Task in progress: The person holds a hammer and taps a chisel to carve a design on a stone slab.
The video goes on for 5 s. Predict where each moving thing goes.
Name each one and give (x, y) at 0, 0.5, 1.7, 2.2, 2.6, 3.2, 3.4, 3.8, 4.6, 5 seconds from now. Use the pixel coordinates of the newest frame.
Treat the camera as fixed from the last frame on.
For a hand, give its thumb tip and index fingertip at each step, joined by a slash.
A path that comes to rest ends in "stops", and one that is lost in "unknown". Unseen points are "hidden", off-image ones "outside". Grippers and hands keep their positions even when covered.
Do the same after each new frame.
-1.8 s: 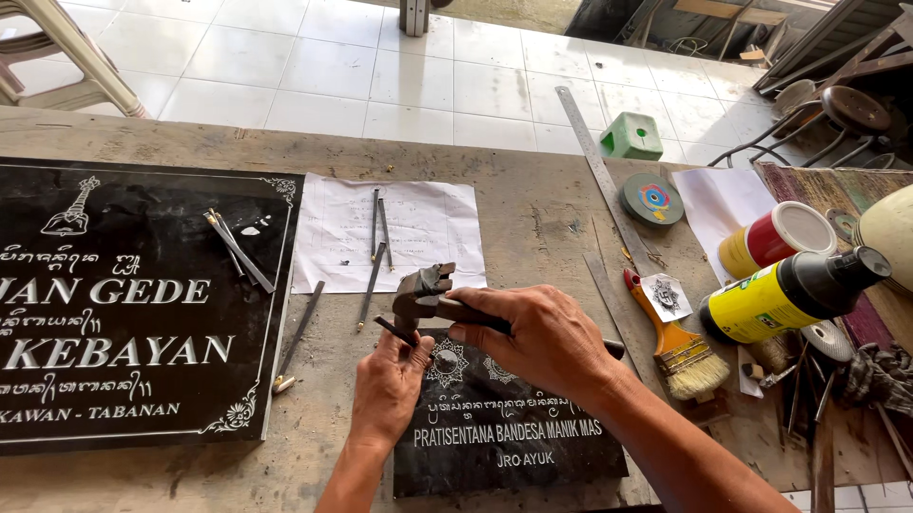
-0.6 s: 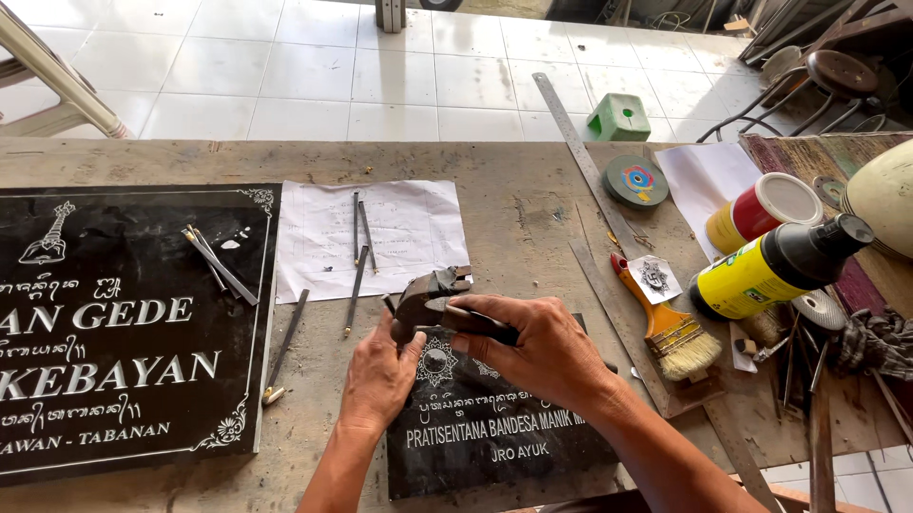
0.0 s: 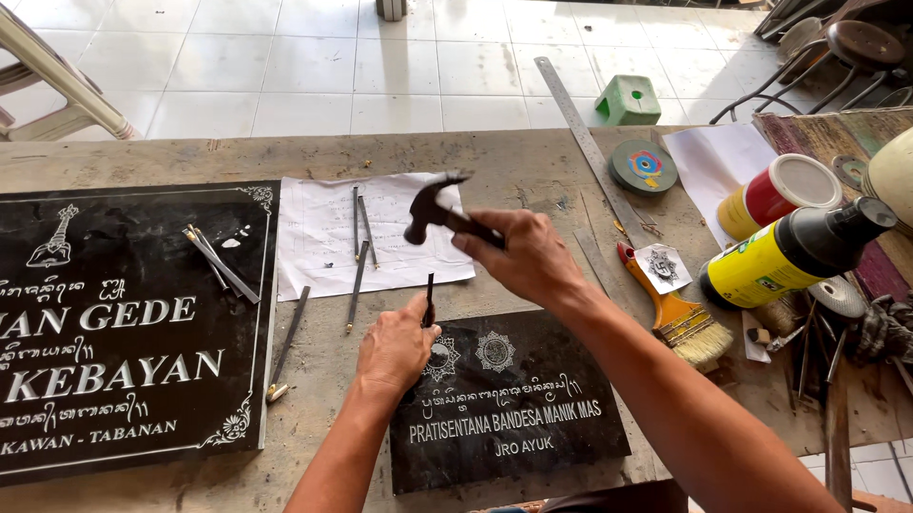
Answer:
claw hammer with dark handle: (459, 222) (462, 218) (536, 331) (535, 328) (492, 323) (368, 273) (362, 277) (356, 312) (420, 311) (527, 335)
thin metal chisel: (429, 302) (423, 304) (338, 332) (238, 357) (371, 340) (378, 329) (379, 332) (382, 364) (339, 343) (443, 316)
left hand: (439, 331)/(431, 327) (433, 332)/(425, 329) (341, 326)/(340, 323) (275, 363)/(277, 352) (402, 346)/(385, 341) (411, 339)/(399, 342) (412, 340)/(402, 340) (402, 356)/(397, 344) (368, 342)/(358, 336) (442, 346)/(448, 321)
right hand: (461, 239)/(460, 225) (460, 235)/(458, 216) (524, 341)/(533, 352) (523, 341)/(526, 346) (485, 342)/(489, 336) (352, 285)/(373, 274) (347, 285)/(368, 276) (353, 319)/(386, 317) (402, 326)/(401, 295) (514, 353)/(510, 327)

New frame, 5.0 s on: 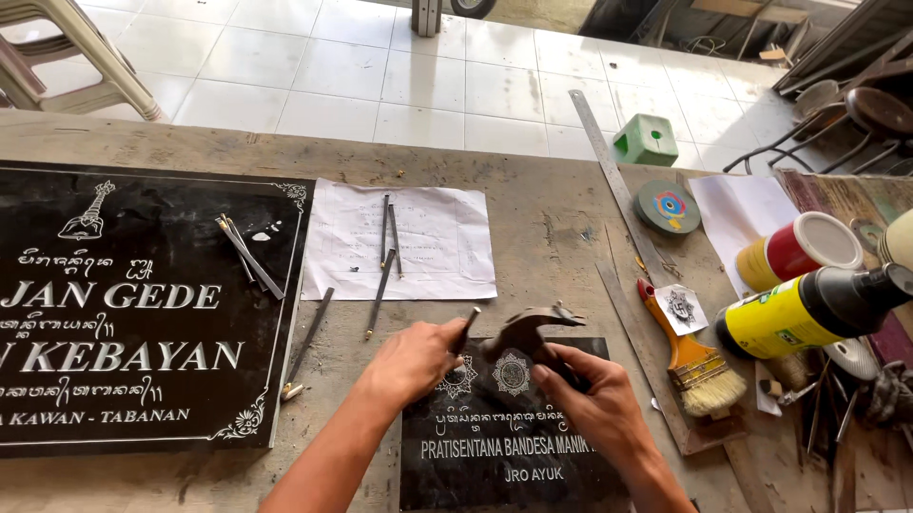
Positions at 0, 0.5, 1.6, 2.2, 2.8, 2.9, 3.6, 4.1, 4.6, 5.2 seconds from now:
claw hammer with dark handle: (549, 361) (555, 306) (462, 310) (407, 299) (392, 299) (389, 310) (399, 329) (381, 352) (443, 334) (541, 352)
thin metal chisel: (464, 332) (471, 327) (398, 354) (388, 351) (402, 372) (401, 374) (383, 365) (369, 361) (354, 358) (414, 352)
left hand: (460, 362)/(467, 338) (462, 358)/(461, 342) (423, 353)/(412, 360) (416, 359)/(405, 360) (417, 361)/(401, 373) (414, 365)/(400, 373) (420, 366)/(400, 347) (408, 383)/(405, 384) (368, 368)/(378, 355) (425, 348)/(407, 336)
right hand: (535, 377)/(531, 350) (540, 320)/(542, 305) (446, 322)/(444, 291) (402, 303)/(424, 309) (376, 309)/(413, 308) (377, 323)/(417, 318) (394, 339)/(397, 320) (383, 358)/(389, 344) (428, 352)/(421, 314) (534, 365)/(528, 363)

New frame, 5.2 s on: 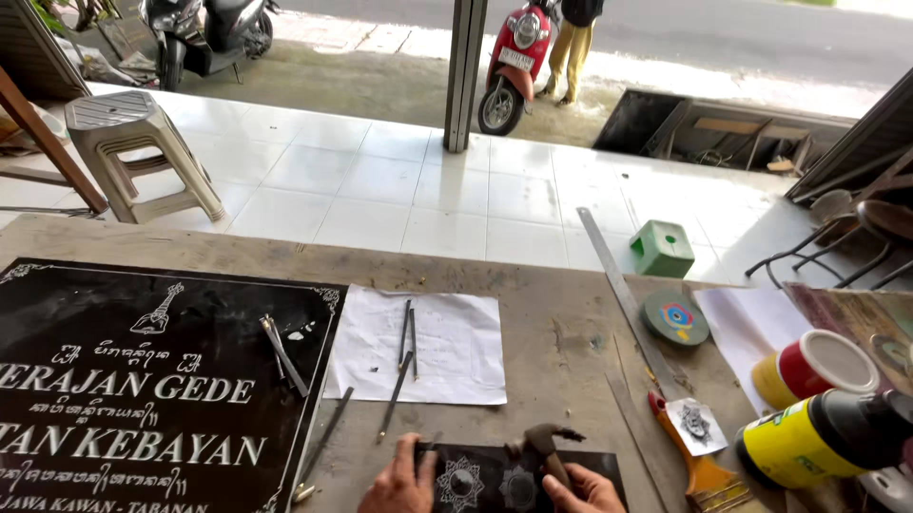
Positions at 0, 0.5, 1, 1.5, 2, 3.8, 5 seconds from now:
claw hammer with dark handle: (552, 463) (548, 469) (508, 456) (401, 474) (385, 483) (594, 478) (589, 473)
thin metal chisel: (425, 456) (367, 467) (397, 476) hidden hidden hidden (309, 459)
left hand: (436, 452)/(419, 438) (397, 460)/(388, 455) (426, 471)/(414, 475) (417, 489)/(417, 491) (420, 498)/(410, 497) unknown
right hand: (545, 477)/(539, 475) (539, 486)/(532, 472) (499, 476)/(496, 449) (411, 474)/(426, 467) (399, 477)/(404, 475) (575, 485)/(587, 500) (573, 481)/(578, 493)

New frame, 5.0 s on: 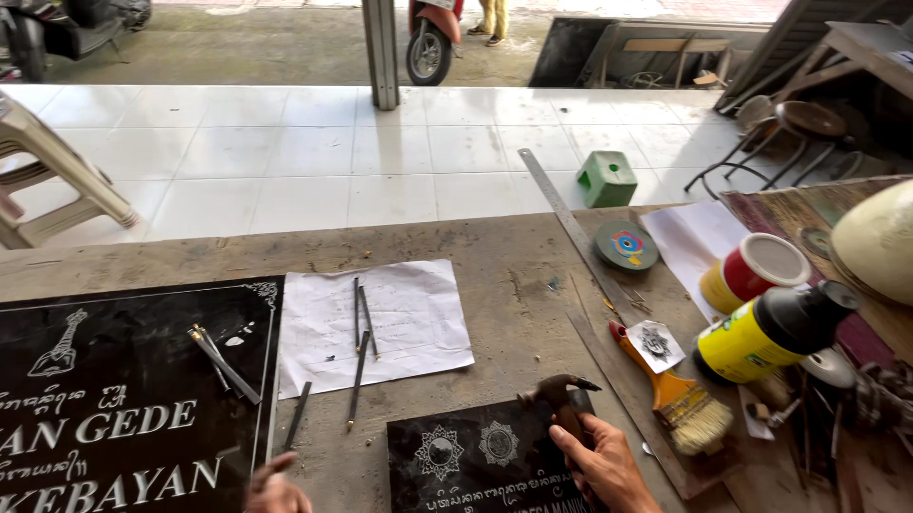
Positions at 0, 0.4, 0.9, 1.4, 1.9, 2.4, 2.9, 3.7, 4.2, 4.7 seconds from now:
claw hammer with dark handle: (566, 418) (577, 402) (496, 441) (377, 445) (381, 426) (495, 378) (486, 345) (443, 345) (548, 407) (539, 409)
thin metal chisel: (285, 463) (258, 475) (364, 435) (384, 422) (404, 409) (425, 396) (433, 390) (398, 411) (417, 430) (436, 448)
left hand: (297, 465)/(304, 446) (281, 460)/(287, 447) (400, 439)/(384, 431) (393, 456)/(386, 452) (390, 449)/(388, 441) (437, 423)/(427, 416) (441, 421)/(432, 416) (401, 417)/(401, 402) unknown
right hand: (552, 429)/(558, 438) (561, 423)/(562, 418) (475, 465)/(484, 436) (367, 464)/(366, 432) (379, 436)/(385, 426) (485, 398)/(483, 371) (475, 362)/(475, 347) (440, 362)/(437, 344) (533, 417)/(539, 425) (527, 423)/(525, 420)

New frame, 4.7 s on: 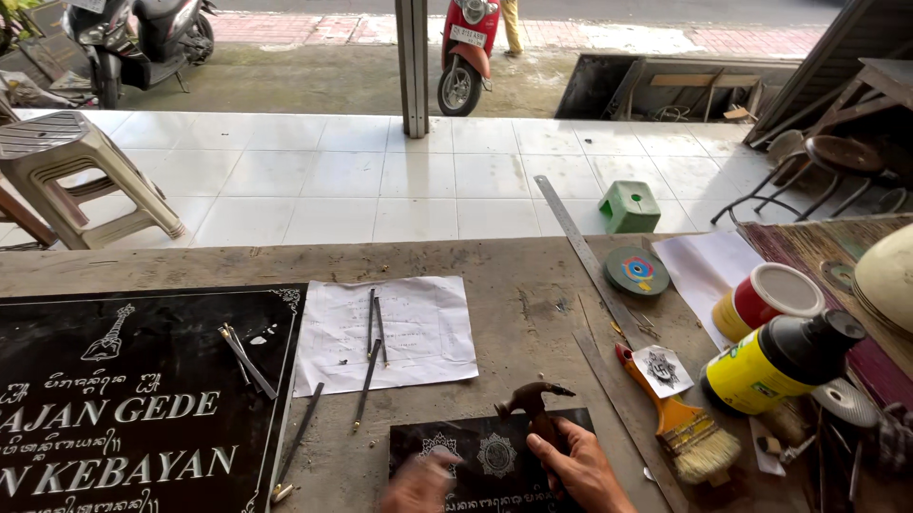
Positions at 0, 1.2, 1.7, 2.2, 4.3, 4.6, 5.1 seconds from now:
claw hammer with dark handle: (542, 426) (444, 394) (453, 366) (524, 374) hidden (628, 470) (569, 389)
thin metal chisel: (439, 456) (411, 434) (430, 419) (466, 417) (527, 474) (522, 452) (499, 403)
left hand: (410, 459)/(421, 446) (435, 443)/(425, 444) (449, 440)/(440, 439) (467, 453)/(460, 433) (517, 476)/(498, 493) (514, 453)/(500, 477) (491, 410)/(496, 435)
right hand: (529, 439)/(529, 437) (438, 411)/(440, 391) (446, 378)/(449, 356) (513, 394)/(513, 377) unknown

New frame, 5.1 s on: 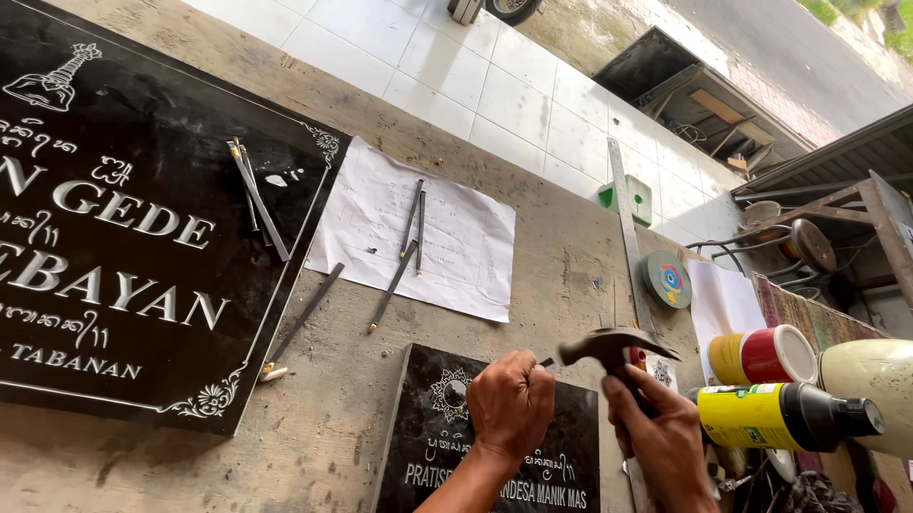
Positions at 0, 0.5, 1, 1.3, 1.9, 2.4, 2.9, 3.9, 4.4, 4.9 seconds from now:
claw hammer with dark handle: (628, 382) (627, 380) (570, 411) (533, 428) (511, 346) (565, 324) (573, 386) (566, 393) (540, 329) (569, 320)
thin metal chisel: (542, 365) (485, 386) (422, 410) (428, 393) (438, 361) (478, 354) (495, 497) (426, 358) (448, 354) (471, 353)
left hand: (532, 369)/(527, 395) (487, 395)/(451, 408) (453, 404)/(438, 405) (426, 413)/(418, 390) (460, 388)/(449, 380) (487, 391)/(481, 379) outside/(515, 498) (462, 378)/(441, 365) (470, 381)/(458, 369) (482, 380)/(470, 373)
right hand: (607, 386)/(607, 369) (608, 380)/(602, 368) (551, 425)/(552, 411) (520, 461)/(512, 407) (499, 354)/(503, 342) (557, 334)/(551, 313) (559, 393)/(556, 400) (562, 412)/(549, 381) (538, 342)/(530, 332) (567, 339)/(555, 314)

